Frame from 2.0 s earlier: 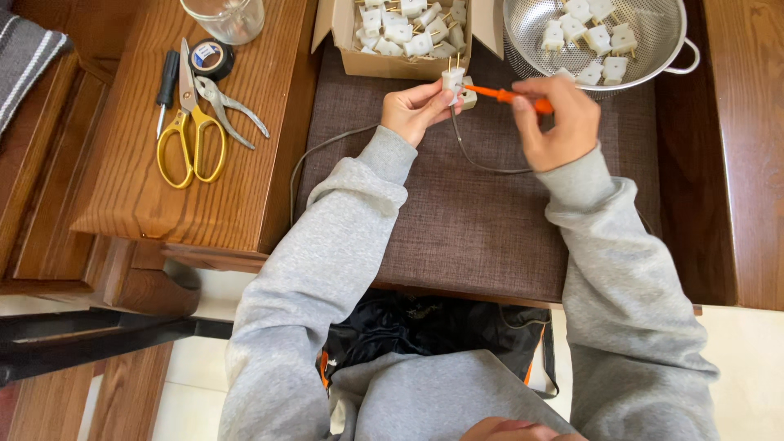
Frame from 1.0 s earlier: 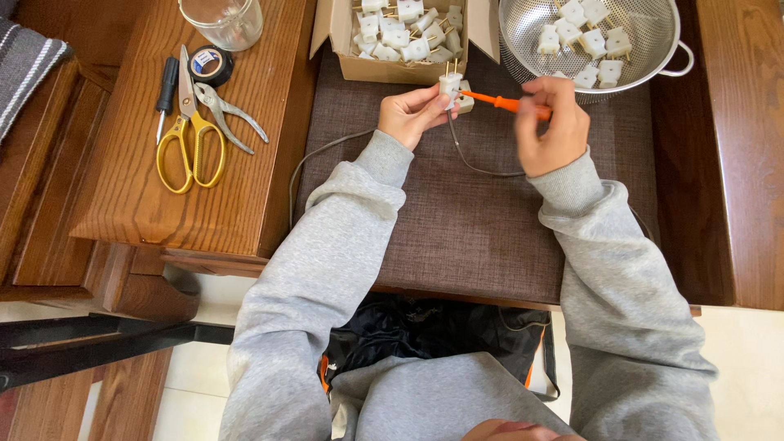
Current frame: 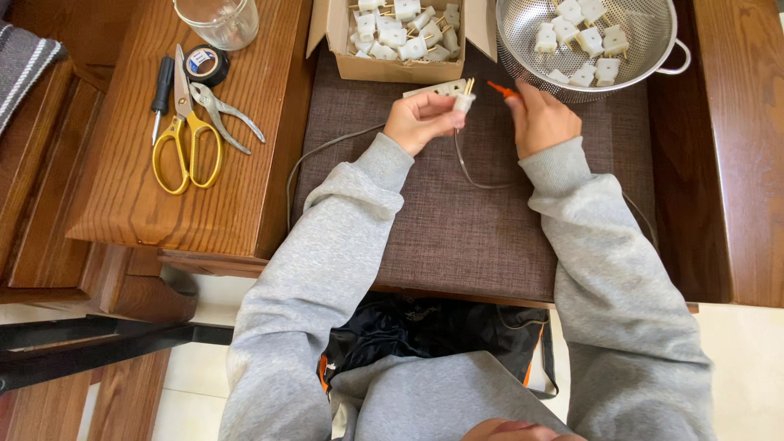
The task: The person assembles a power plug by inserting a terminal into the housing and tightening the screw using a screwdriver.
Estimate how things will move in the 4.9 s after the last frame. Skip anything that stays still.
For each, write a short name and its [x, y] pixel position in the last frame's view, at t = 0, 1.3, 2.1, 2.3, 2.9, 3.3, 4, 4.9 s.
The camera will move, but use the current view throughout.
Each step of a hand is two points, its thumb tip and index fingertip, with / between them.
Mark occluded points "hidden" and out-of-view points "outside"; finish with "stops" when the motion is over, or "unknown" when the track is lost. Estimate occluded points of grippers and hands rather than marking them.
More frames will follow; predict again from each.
white plug housing half: [462, 103] [461, 114] [429, 155] stops
white plug housing half: hidden [481, 118] [484, 119] [472, 124] [471, 131] [496, 114] [474, 127] [474, 127]
brass plug pin: [467, 87] [473, 100] [476, 97] [465, 110] hidden hidden [451, 90] hidden
brass plug pin: [472, 86] [483, 102] [493, 96] [479, 107] [478, 110] [463, 96] [459, 88] [483, 109]
grey power cord: [479, 185] [495, 196] [501, 197] [496, 200] [492, 200] [489, 187] [460, 138] [471, 201]
left hand: [463, 120]/[460, 106] [472, 128]/[466, 103] [462, 132]/[461, 120] [467, 126]/[466, 105] [469, 125]/[468, 118] [457, 109]/[455, 106] [455, 105]/[448, 77] [470, 134]/[473, 119]
right hand: [511, 97]/[519, 81] [472, 136]/[477, 98] [487, 121]/[485, 91] [474, 132]/[472, 104] [480, 122]/[475, 109] [516, 101]/[504, 99] [460, 150]/[467, 164] [483, 121]/[485, 111]

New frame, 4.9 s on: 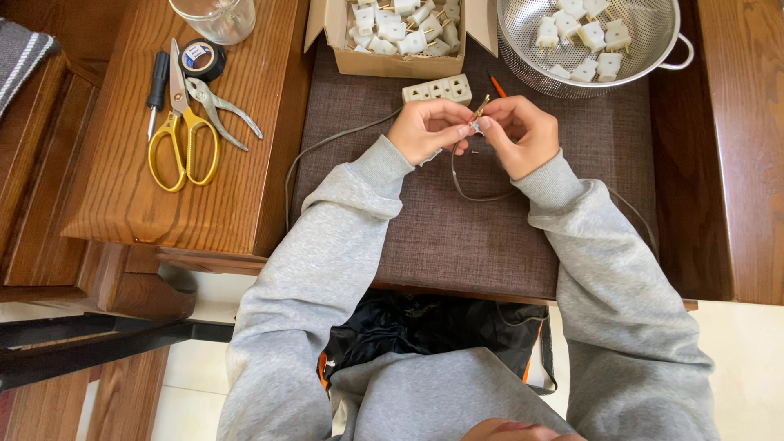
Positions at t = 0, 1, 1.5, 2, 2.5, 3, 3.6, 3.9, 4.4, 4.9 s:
orange screwdriver: [499, 88] [509, 105] [505, 88] [501, 101] [497, 109] [506, 103] [508, 102] [510, 101] [520, 127] [480, 141]
brass plug pin: hidden hidden hidden hidden hidden hidden hidden hidden [429, 83] [445, 94]
brass plug pin: [483, 105] [446, 84] [427, 71] [439, 80] [440, 81] [439, 78] [440, 83] [440, 83] [440, 81] [459, 90]
grey power cord: [470, 198] [472, 182] [472, 169] [471, 175] [470, 175] [472, 174] [472, 176] [472, 176] [475, 180] [475, 186]
left hand: [469, 131]/[473, 115] [448, 96]/[446, 88] [430, 83]/[431, 68] [440, 91]/[444, 74] [441, 92]/[443, 78] [441, 90]/[441, 74] [443, 93]/[443, 70] [442, 94]/[445, 82] [445, 97]/[448, 80] [459, 103]/[464, 91]
right hand: [483, 118]/[485, 107] [521, 119]/[533, 118] [523, 92]/[512, 85] [508, 98]/[502, 96] [513, 98]/[503, 110] [520, 95]/[526, 81] [523, 93]/[531, 85] [513, 99]/[528, 87] [520, 101]/[524, 111] [455, 143]/[475, 150]

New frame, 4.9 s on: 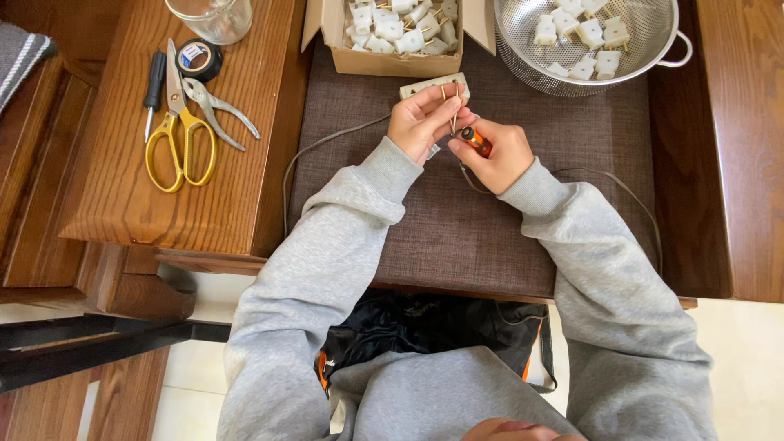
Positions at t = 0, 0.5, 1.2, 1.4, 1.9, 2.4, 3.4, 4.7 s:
orange screwdriver: [475, 141] [520, 121] [514, 102] [512, 103] [510, 102] [506, 101] [505, 99] [525, 94]
brass plug pin: [457, 89] [434, 129] [431, 133] [431, 132] [429, 134] hidden hidden hidden
left hand: [456, 102]/[462, 90] [444, 94]/[449, 79] [445, 96]/[451, 81] [445, 95]/[452, 81] [448, 99]/[451, 84] [443, 95]/[444, 83] [442, 96]/[444, 82] [449, 98]/[451, 83]
right hand: [453, 142]/[473, 149] [526, 104]/[502, 99] [529, 93]/[537, 99] [525, 95]/[533, 101] [519, 95]/[542, 90] [516, 98]/[536, 92] [515, 92]/[521, 99] [531, 84]/[542, 86]

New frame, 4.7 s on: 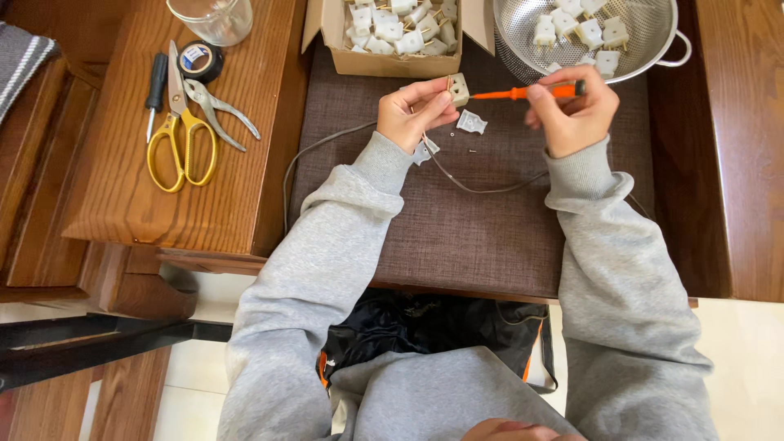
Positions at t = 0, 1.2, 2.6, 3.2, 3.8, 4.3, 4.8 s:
orange screwdriver: [524, 93] [471, 161] [518, 106] [516, 109] [514, 106] [509, 98] [508, 99]
brass plug pin: [448, 85] [495, 132] stops
brass plug pin: hidden hidden [456, 91] [452, 83] [451, 83] [440, 80] [442, 83]
grey power cord: [474, 191] [475, 198] [485, 175] stops
left hand: [449, 98]/[450, 83] [457, 110]/[473, 70] [457, 106]/[459, 97] [451, 98]/[457, 90] [450, 99]/[454, 89] [444, 94]/[447, 83] [446, 95]/[450, 90]
right hand: [530, 83]/[542, 86] [451, 169]/[449, 159] [534, 95]/[526, 99] [529, 101]/[524, 102] [524, 100]/[523, 104] [527, 87]/[535, 108] [524, 102]/[534, 87]

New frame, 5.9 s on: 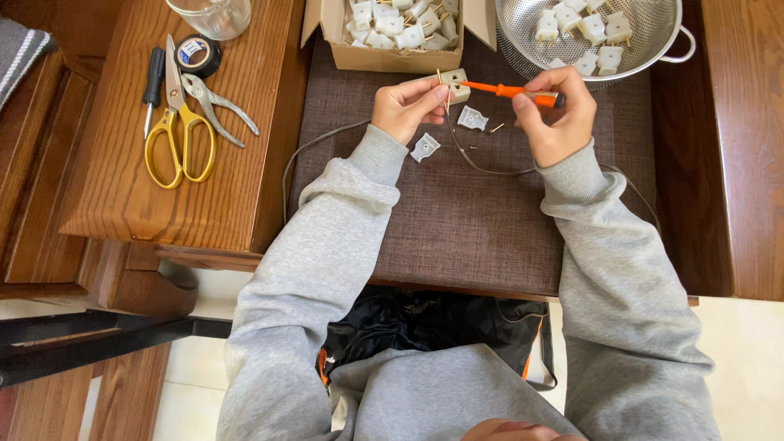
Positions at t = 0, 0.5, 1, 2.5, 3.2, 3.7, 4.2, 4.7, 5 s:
orange screwdriver: [511, 91] [474, 145] [509, 128] [512, 103] [506, 100] stops
brass plug pin: [440, 77] [458, 95] [439, 76] [444, 80] [438, 76] [445, 83] [442, 79] stops
grey power cord: [481, 170] [464, 128] [481, 181] stops
left hand: [445, 88]/[451, 87] [464, 109]/[466, 97] [444, 87]/[453, 84] [448, 94]/[452, 83] [442, 89]/[448, 79] [448, 94]/[451, 85] [447, 93]/[449, 78] stops
right hand: [519, 92]/[532, 90] [459, 148]/[468, 149] [508, 117]/[490, 104] [529, 90]/[539, 103] [533, 87]/[532, 105] [523, 90]/[531, 97] [533, 85]/[525, 101] [519, 94]/[525, 100] [519, 93]/[525, 94]

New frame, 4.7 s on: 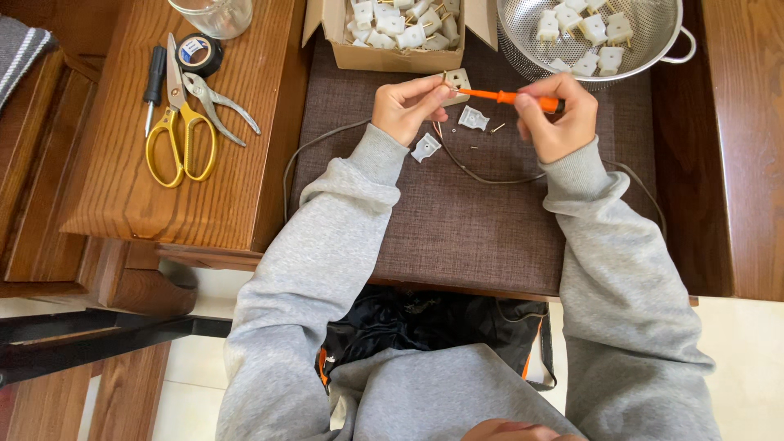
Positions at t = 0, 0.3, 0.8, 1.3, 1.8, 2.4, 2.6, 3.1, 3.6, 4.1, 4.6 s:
orange screwdriver: [510, 98] [509, 95] [511, 97] [512, 89] [496, 89] stops
white plug housing half: [473, 119] [473, 119] [473, 119] [473, 119] [470, 117] [487, 108] [481, 113] [479, 118] [477, 120] [482, 127] [479, 133]
brass plug pin: [445, 78] [442, 77] [446, 78] [435, 82] [454, 96] [461, 103] [468, 107] [465, 104] [469, 107] hidden hidden
left hand: [447, 91]/[449, 78] [446, 90]/[449, 77] [449, 92]/[452, 81] [430, 78]/[439, 76] [456, 101]/[452, 97] [465, 110]/[462, 104] [472, 112]/[470, 102] [474, 113]/[471, 86] [467, 112]/[469, 99] [474, 120]/[475, 109] [475, 116]/[476, 108]
right hand: [521, 93]/[527, 99] [520, 92]/[527, 94] [520, 92]/[520, 97] [520, 96]/[517, 81] [484, 132]/[472, 109] [490, 115]/[487, 85] [485, 121]/[481, 92] [481, 125]/[477, 100] [479, 129]/[475, 103] [476, 127]/[473, 106] [473, 133]/[470, 120]

